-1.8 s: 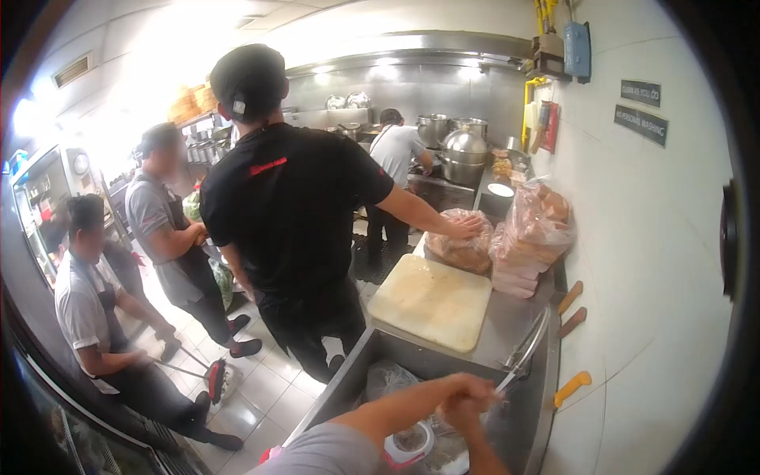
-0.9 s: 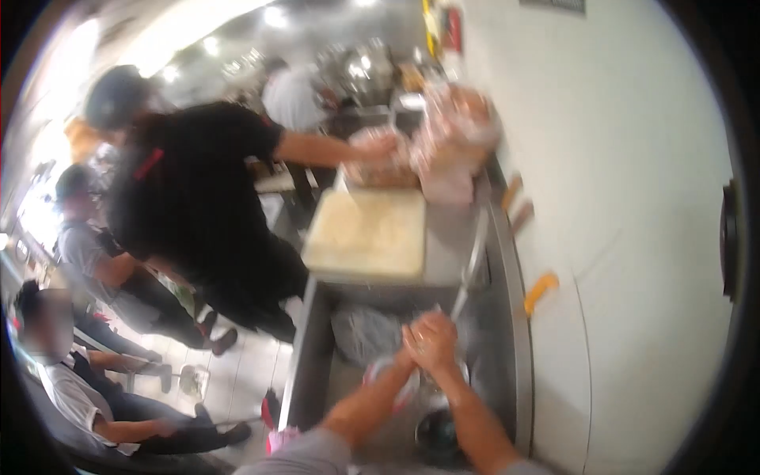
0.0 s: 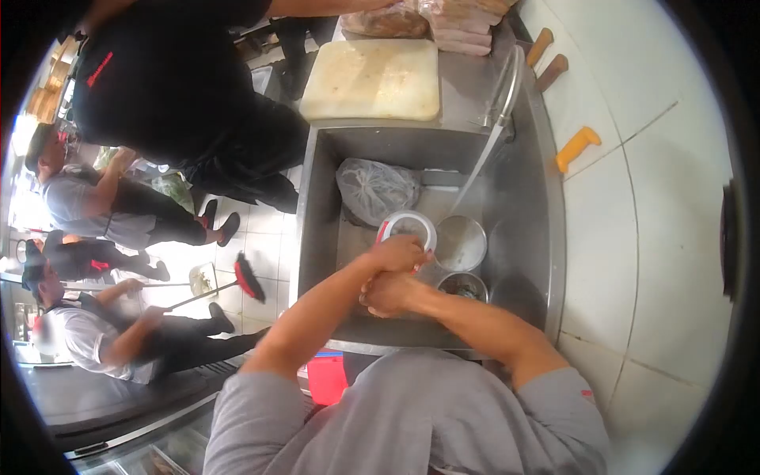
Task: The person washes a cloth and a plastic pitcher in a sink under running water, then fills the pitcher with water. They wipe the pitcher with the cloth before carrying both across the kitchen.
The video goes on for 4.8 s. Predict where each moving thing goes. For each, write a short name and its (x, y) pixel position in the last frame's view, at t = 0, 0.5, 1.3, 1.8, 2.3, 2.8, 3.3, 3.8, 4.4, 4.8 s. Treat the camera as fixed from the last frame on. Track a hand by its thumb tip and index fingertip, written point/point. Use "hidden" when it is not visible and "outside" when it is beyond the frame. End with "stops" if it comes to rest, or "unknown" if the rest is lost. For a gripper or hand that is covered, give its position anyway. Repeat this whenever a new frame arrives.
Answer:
large beige cloth: (370, 297) (322, 312) (293, 326) (300, 318) (294, 327) stops
small thin pinkish-tan cloth: hidden hidden hidden hidden hidden hidden hidden (400, 245) (438, 193) (448, 179)
left hand: (425, 259)/(419, 255) (329, 307)/(308, 271) (305, 340)/(267, 315) (308, 331)/(272, 309) (266, 325)/(262, 322) (272, 326)/(281, 323) (261, 333)/(239, 325) (364, 279)/(363, 269) (432, 185)/(433, 184) (444, 175)/(455, 180)
right hand: (371, 297)/(375, 294) (423, 258)/(424, 251) (336, 402)/(276, 400) (389, 419)/(353, 423) (396, 414)/(376, 404) (429, 333)/(420, 339) (404, 245)/(405, 239) (411, 252)/(403, 241) (448, 192)/(451, 191) (445, 166)/(449, 175)

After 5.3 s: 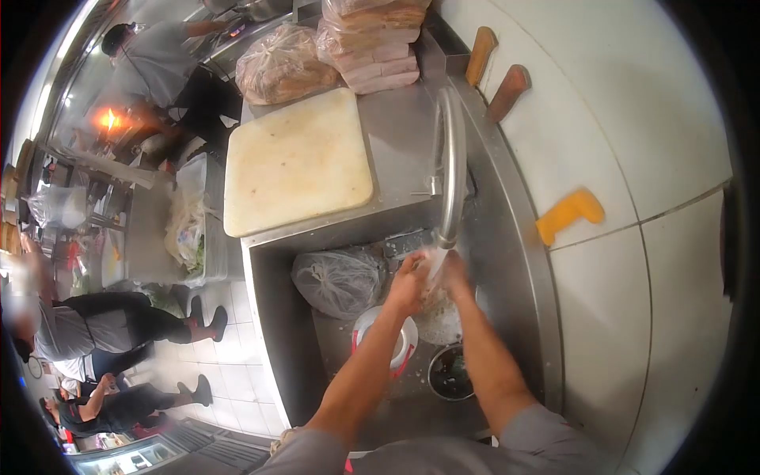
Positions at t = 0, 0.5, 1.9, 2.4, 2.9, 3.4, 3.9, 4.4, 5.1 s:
white plastic pitcher with red handle: (385, 338) (385, 338) (411, 304) (421, 277) (414, 275) (404, 316) (447, 329) (429, 268) (427, 270)
small thin pinkish-tan cloth: (432, 271) (427, 312) (331, 428) (352, 400) (347, 407) (300, 411) (291, 414) (300, 412) (312, 415)
left hand: (427, 264)/(426, 255) (431, 290)/(439, 295) (319, 392)/(324, 388) (343, 394)/(347, 386) (341, 403)/(345, 397) (284, 397)/(286, 390) (266, 397)/(266, 388) (283, 404)/(286, 394) (297, 403)/(294, 391)
right hand: (440, 247)/(434, 254) (418, 249)/(421, 255) (447, 265)/(434, 276) (406, 279)/(417, 262) (414, 292)/(402, 258) (443, 293)/(430, 291) (441, 319)/(422, 323) (405, 286)/(415, 265) (413, 296)/(425, 266)

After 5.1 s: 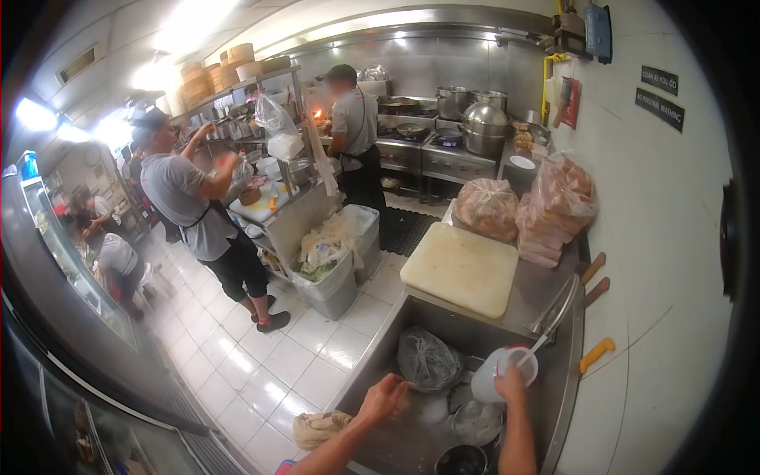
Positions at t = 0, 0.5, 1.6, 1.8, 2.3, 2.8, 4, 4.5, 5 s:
white plastic pitcher with red handle: (502, 375) (490, 373) (470, 412) (477, 390) (507, 366) (506, 363) (478, 396) (498, 373) (502, 368)
small thin pinkish-tan cloth: (400, 401) (399, 399) (398, 379) (400, 385) (405, 390) (409, 391) (407, 386) (403, 388) (413, 387)
left hand: (406, 385)/(401, 381) (405, 385)/(401, 383) (395, 360)/(392, 360) (397, 365)/(394, 366) (405, 372)/(402, 373) (409, 374)/(406, 374) (403, 367)/(401, 368) (402, 369)/(399, 370) (412, 369)/(409, 369)
right hand: (492, 380)/(507, 368) (501, 369)/(513, 354) (507, 419)/(494, 411) (494, 371)/(496, 379) (499, 378)/(507, 360) (508, 372)/(511, 356) (522, 393)/(508, 387) (497, 367)/(507, 359) (499, 377)/(504, 361)

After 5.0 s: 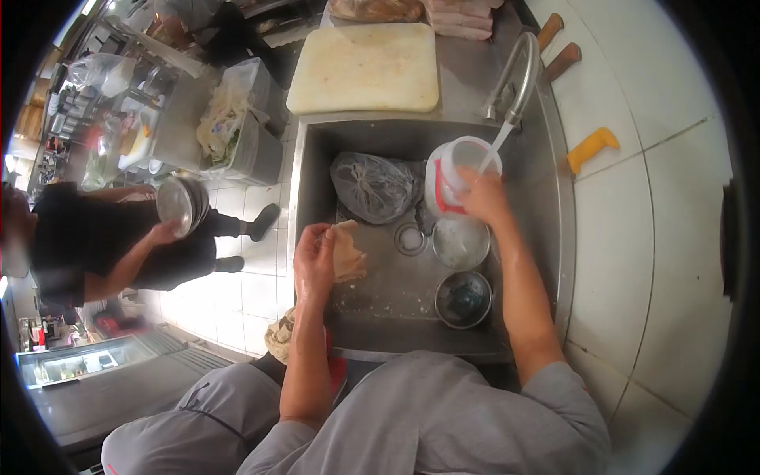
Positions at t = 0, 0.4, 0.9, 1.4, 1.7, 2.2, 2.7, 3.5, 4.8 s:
white plastic pitcher with red handle: (461, 177) (468, 162) (442, 191) (467, 263) (441, 220) (460, 176) (445, 183) (431, 256) (384, 277)
small thin pinkish-tan cloth: (347, 252) (347, 253) (343, 254) (340, 251) (341, 256) (342, 258) (353, 254) (327, 245) (448, 193)
left hand: (331, 230)/(331, 229) (332, 232)/(332, 231) (329, 233)/(327, 233) (324, 231)/(323, 230) (325, 235)/(326, 234) (325, 238)/(325, 236) (333, 235)/(333, 233) (307, 223)/(309, 223) (446, 180)/(456, 188)
right hand: (462, 190)/(460, 168) (473, 176)/(473, 155) (472, 186)/(475, 164) (496, 255)/(479, 238) (492, 190)/(476, 197) (462, 184)/(466, 175) (461, 173)/(466, 171) (464, 246)/(456, 245) (446, 179)/(451, 187)

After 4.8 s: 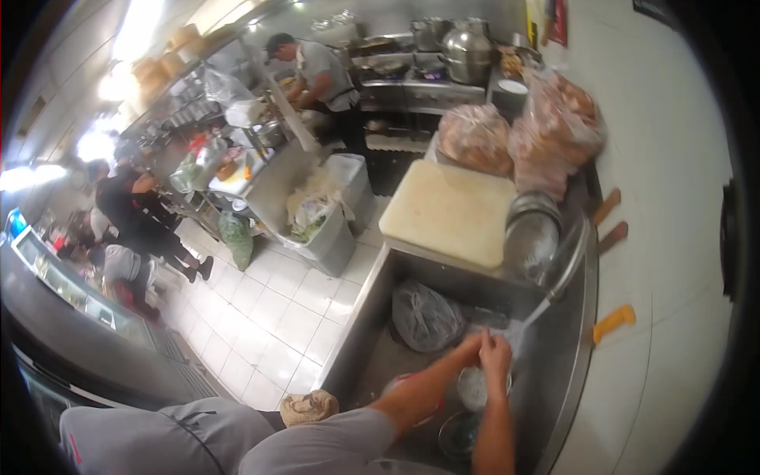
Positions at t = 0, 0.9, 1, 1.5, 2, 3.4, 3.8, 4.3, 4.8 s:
small thin pinkish-tan cloth: (486, 342) (501, 344) (491, 335) (503, 333) (490, 331) (487, 330) (508, 336) (504, 345) (511, 334)
left hand: (488, 331)/(495, 339) (506, 340)/(510, 340) (505, 339)/(508, 339) (507, 330)/(509, 330) (504, 332)/(505, 324) (500, 348)/(504, 333) (505, 333)/(502, 335) (509, 322)/(509, 331) (511, 322)/(514, 320)
right hand: (487, 331)/(490, 338) (510, 316)/(502, 325) (500, 316)/(494, 323) (514, 306)/(507, 312) (488, 318)/(490, 321) (490, 318)/(492, 321) (517, 316)/(514, 324) (516, 311)/(510, 323) (522, 317)/(510, 317)

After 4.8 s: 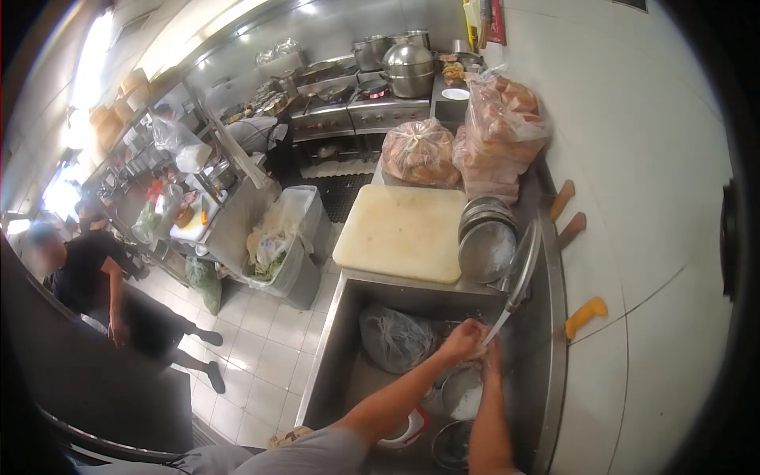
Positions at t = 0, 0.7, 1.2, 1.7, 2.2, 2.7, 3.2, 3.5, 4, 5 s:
small thin pinkish-tan cloth: (481, 344) (471, 342) (472, 341) (481, 345) (462, 345) (491, 352) (481, 335) (488, 350) (478, 341) (500, 343)
left hand: (479, 332)/(482, 330) (488, 351)/(485, 342) (474, 335)/(477, 338) (489, 343)/(493, 337) (477, 341)/(476, 337) (492, 339)/(494, 332) (472, 318)/(472, 319) (498, 343)/(493, 329) (477, 333)/(477, 323) (499, 337)/(503, 330)
right hand: (489, 326)/(477, 327) (483, 326)/(477, 332) (477, 332)/(476, 334) (491, 335)/(484, 334) (465, 334)/(467, 339) (503, 340)/(498, 337) (483, 339)/(484, 330) (500, 325)/(488, 324) (495, 323)/(488, 324) (510, 342)/(510, 336)

